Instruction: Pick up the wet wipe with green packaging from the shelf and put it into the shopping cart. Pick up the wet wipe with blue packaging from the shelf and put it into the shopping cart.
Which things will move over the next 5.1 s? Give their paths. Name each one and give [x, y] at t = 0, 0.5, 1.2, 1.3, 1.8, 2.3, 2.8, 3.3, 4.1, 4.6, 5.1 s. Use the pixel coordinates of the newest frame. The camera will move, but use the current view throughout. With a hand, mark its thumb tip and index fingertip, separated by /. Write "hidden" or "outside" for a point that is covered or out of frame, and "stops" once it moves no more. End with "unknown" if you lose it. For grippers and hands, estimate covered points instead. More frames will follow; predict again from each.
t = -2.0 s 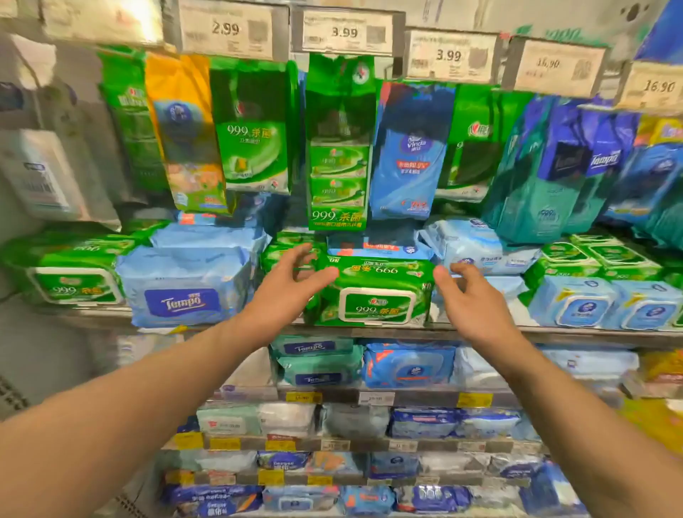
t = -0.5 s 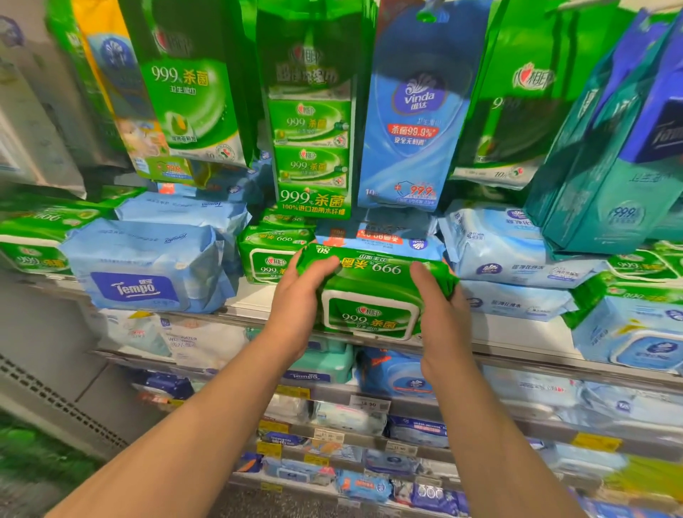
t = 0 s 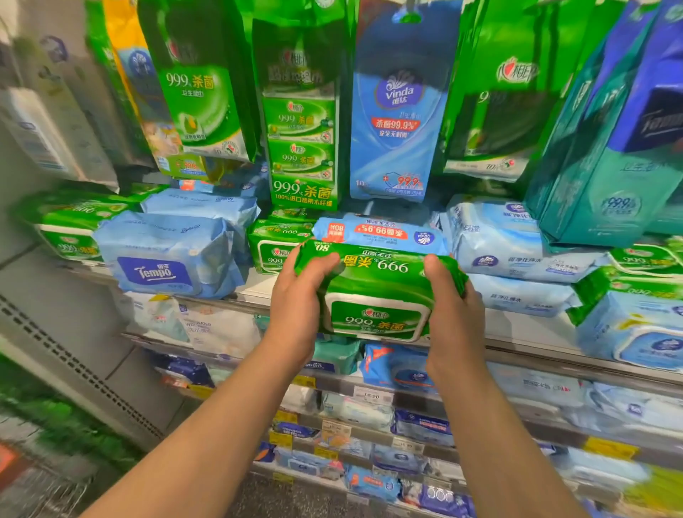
green and blue wet wipe packs held together: [378, 282] [282, 313] outside outside outside outside outside outside outside outside outside
left hand: [341, 252]/[310, 238] [222, 308]/[218, 281] outside outside outside outside outside outside outside outside outside
right hand: [426, 261]/[425, 255] [341, 278]/[333, 266] outside outside outside outside outside outside outside outside outside

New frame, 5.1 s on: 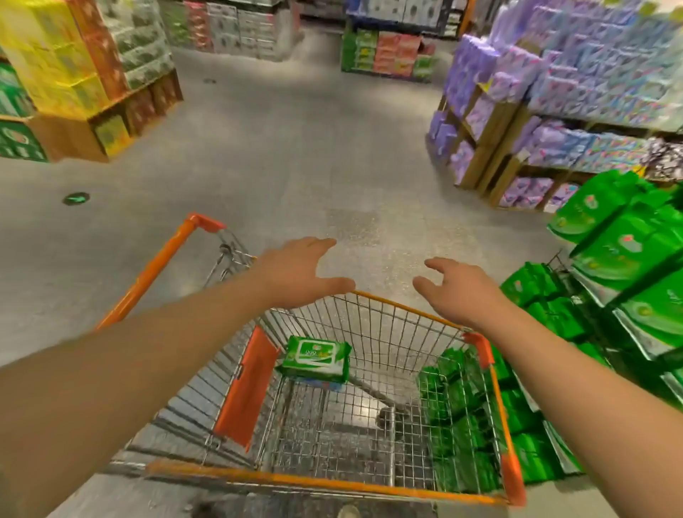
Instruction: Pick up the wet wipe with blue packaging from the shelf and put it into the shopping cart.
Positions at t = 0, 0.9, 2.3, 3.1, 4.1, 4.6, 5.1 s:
right hand: [413, 275]/[425, 256] outside unknown

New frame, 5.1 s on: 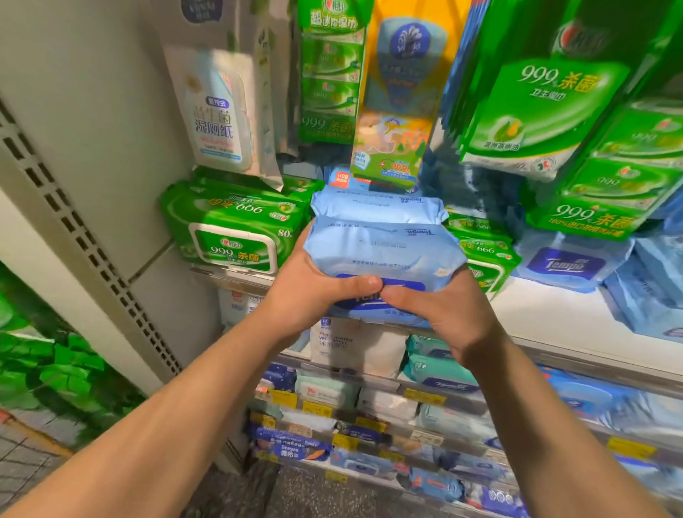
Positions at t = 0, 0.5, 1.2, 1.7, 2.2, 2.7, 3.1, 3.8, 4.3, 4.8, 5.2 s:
pair of blue Tempo wet wipe packs: [382, 260] [391, 278] [186, 491] outside outside outside outside outside outside outside outside
left hand: [376, 287]/[355, 233] [382, 323]/[359, 244] outside unknown
right hand: [386, 296]/[392, 248] [391, 330]/[420, 264] outside unknown

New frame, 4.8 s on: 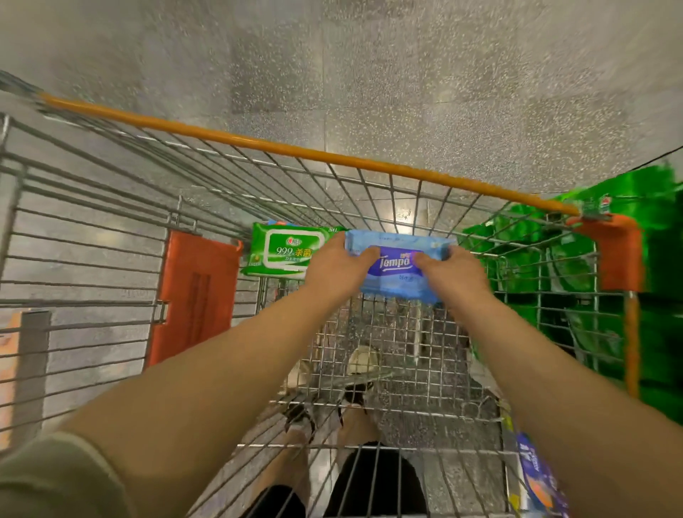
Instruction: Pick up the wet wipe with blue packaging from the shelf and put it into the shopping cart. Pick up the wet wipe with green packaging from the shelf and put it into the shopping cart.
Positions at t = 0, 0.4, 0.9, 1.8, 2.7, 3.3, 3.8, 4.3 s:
pair of blue Tempo wet wipe packs: [396, 264] [391, 283] stops
left hand: [376, 244]/[356, 240] [365, 240]/[326, 193] [290, 379]/[265, 146] unknown
right hand: [414, 250]/[435, 252] [436, 248]/[465, 220] [508, 372]/[606, 244] unknown

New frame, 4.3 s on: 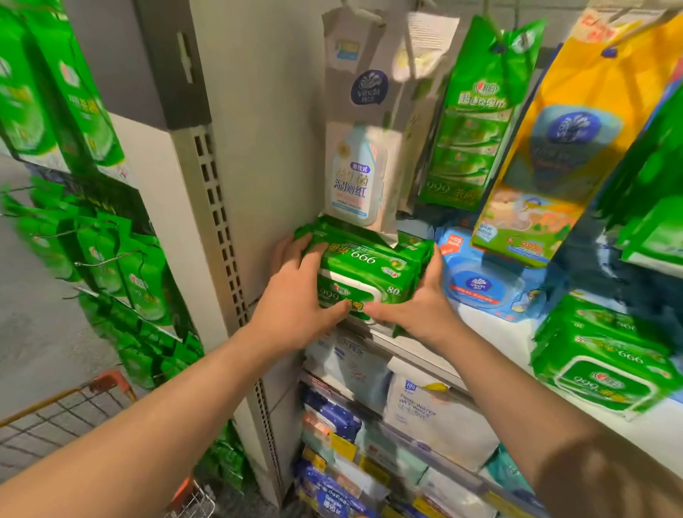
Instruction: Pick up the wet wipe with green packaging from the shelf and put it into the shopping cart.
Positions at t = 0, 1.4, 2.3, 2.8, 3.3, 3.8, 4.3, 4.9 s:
pair of green wet wipe packs: [365, 276] [411, 297] [418, 303] [443, 335] [436, 390] outside outside outside
left hand: [351, 303]/[324, 240] [379, 323]/[364, 247] [386, 319]/[391, 276] [396, 352]/[407, 289] [384, 431]/[396, 341] outside outside outside
right hand: [359, 311]/[431, 239] [426, 342]/[492, 273] [434, 353]/[464, 290] [467, 391]/[496, 323] [472, 463]/[500, 379] outside/[337, 505] unknown

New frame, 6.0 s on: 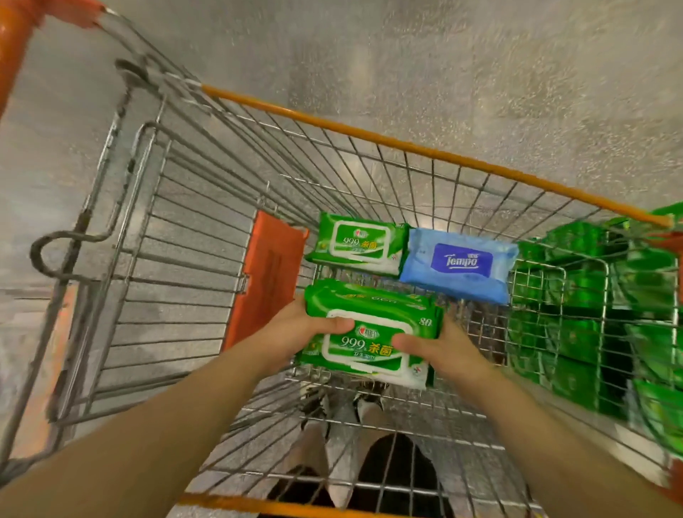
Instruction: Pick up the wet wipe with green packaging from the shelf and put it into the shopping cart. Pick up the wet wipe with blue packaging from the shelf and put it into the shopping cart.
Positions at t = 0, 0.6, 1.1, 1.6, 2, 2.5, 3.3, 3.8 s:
pair of green wet wipe packs: [369, 333] [354, 300] [347, 296] [333, 321] [333, 321] [333, 321] hidden hidden
left hand: [355, 330]/[346, 302] [345, 290]/[331, 281] [334, 289]/[326, 277] [317, 241]/[296, 162] [365, 124]/outside unknown
right hand: [387, 347]/[400, 311] [368, 302]/[375, 294] [373, 299]/[385, 295] [419, 253]/[455, 222] outside unknown

